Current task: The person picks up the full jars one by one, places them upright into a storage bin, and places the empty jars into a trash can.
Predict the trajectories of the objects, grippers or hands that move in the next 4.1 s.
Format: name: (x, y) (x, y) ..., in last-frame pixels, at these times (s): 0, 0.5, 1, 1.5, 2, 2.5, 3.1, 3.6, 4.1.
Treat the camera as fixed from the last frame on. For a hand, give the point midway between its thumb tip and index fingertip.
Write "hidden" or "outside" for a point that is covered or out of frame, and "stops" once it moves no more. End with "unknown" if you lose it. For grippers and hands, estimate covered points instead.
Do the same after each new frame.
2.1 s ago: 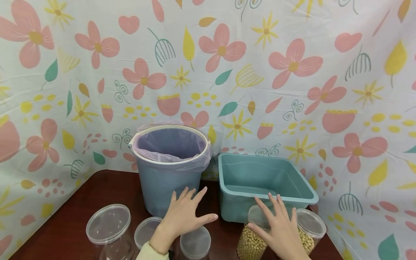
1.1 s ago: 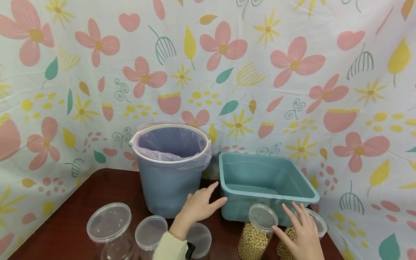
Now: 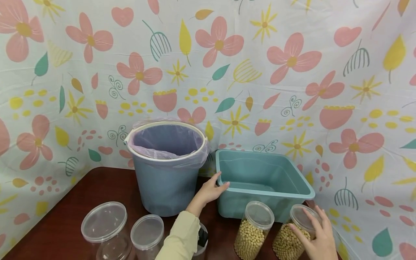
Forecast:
clear lidded jar of soybeans: (294, 234) (296, 234) (296, 234) (296, 232) (302, 229) (306, 221) (316, 206) (318, 191) (312, 171)
right hand: (304, 216) (311, 217) (311, 217) (317, 216) (326, 209) (331, 202) (342, 185) (342, 168) (338, 148)

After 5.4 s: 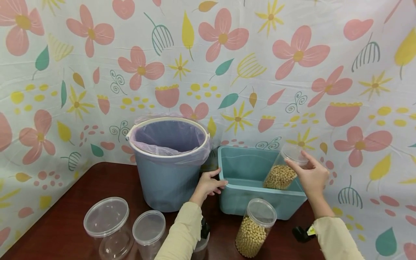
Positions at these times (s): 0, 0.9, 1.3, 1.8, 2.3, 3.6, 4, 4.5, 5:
clear lidded jar of soybeans: (285, 169) (286, 183) stops
clear lidded jar of soybeans: (255, 228) (255, 228) (255, 228) (255, 228) (255, 228) (255, 228) (255, 228) (255, 228) (262, 222)
right hand: (302, 156) (295, 178) (295, 180) (299, 178) (290, 180) (263, 213) (267, 214) (269, 217) (281, 209)

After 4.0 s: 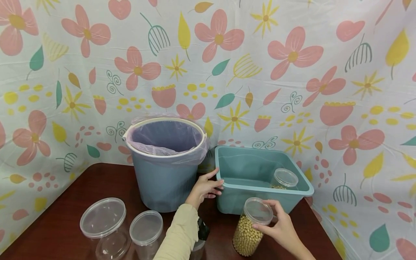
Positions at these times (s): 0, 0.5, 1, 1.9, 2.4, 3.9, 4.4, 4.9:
clear lidded jar of soybeans: (252, 227) (252, 227) (259, 220) (269, 194) (271, 175) (252, 168) (247, 175) (246, 177)
right hand: (264, 212) (266, 216) (277, 208) (288, 176) (291, 154) (266, 158) (257, 171) (254, 175)

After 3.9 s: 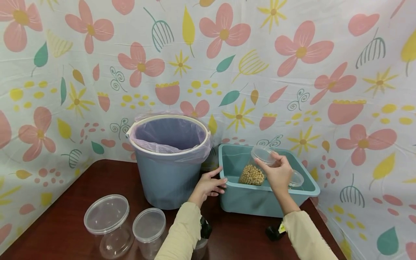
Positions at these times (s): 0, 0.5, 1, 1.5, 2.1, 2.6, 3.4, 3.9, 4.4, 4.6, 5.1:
clear lidded jar of soybeans: (257, 168) (252, 175) (250, 176) (252, 178) stops
left hand: (231, 172) (232, 172) (232, 173) (231, 173) (232, 173) (232, 175) (230, 187) (225, 199) (217, 211) (212, 215) (199, 225)
right hand: (271, 157) (261, 170) (259, 174) (260, 172) (262, 168) (264, 162) (257, 155) (246, 149) (234, 143) (229, 142) (214, 141)

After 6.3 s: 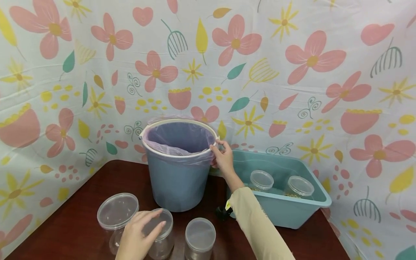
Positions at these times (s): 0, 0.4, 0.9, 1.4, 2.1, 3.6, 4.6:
large empty clear jar with lid: (121, 224) (121, 224) (121, 224) (124, 224) (125, 224) (120, 207) (117, 170)
left hand: (171, 217) (154, 210) (134, 210) (131, 212) (132, 214) (126, 192) (119, 154)

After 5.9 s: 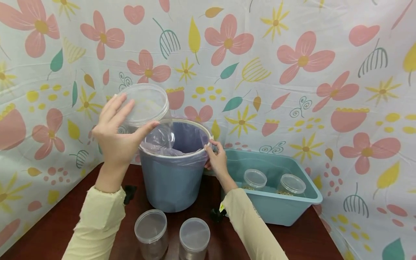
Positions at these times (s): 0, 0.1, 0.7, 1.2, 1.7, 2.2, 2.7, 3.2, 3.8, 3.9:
large empty clear jar with lid: (148, 119) (154, 120) (168, 129) (170, 136) (169, 144) (169, 146) hidden hidden hidden hidden
left hand: (152, 112) (158, 112) (175, 125) (179, 134) (177, 144) (177, 147) (176, 150) (175, 150) (171, 161) (171, 164)

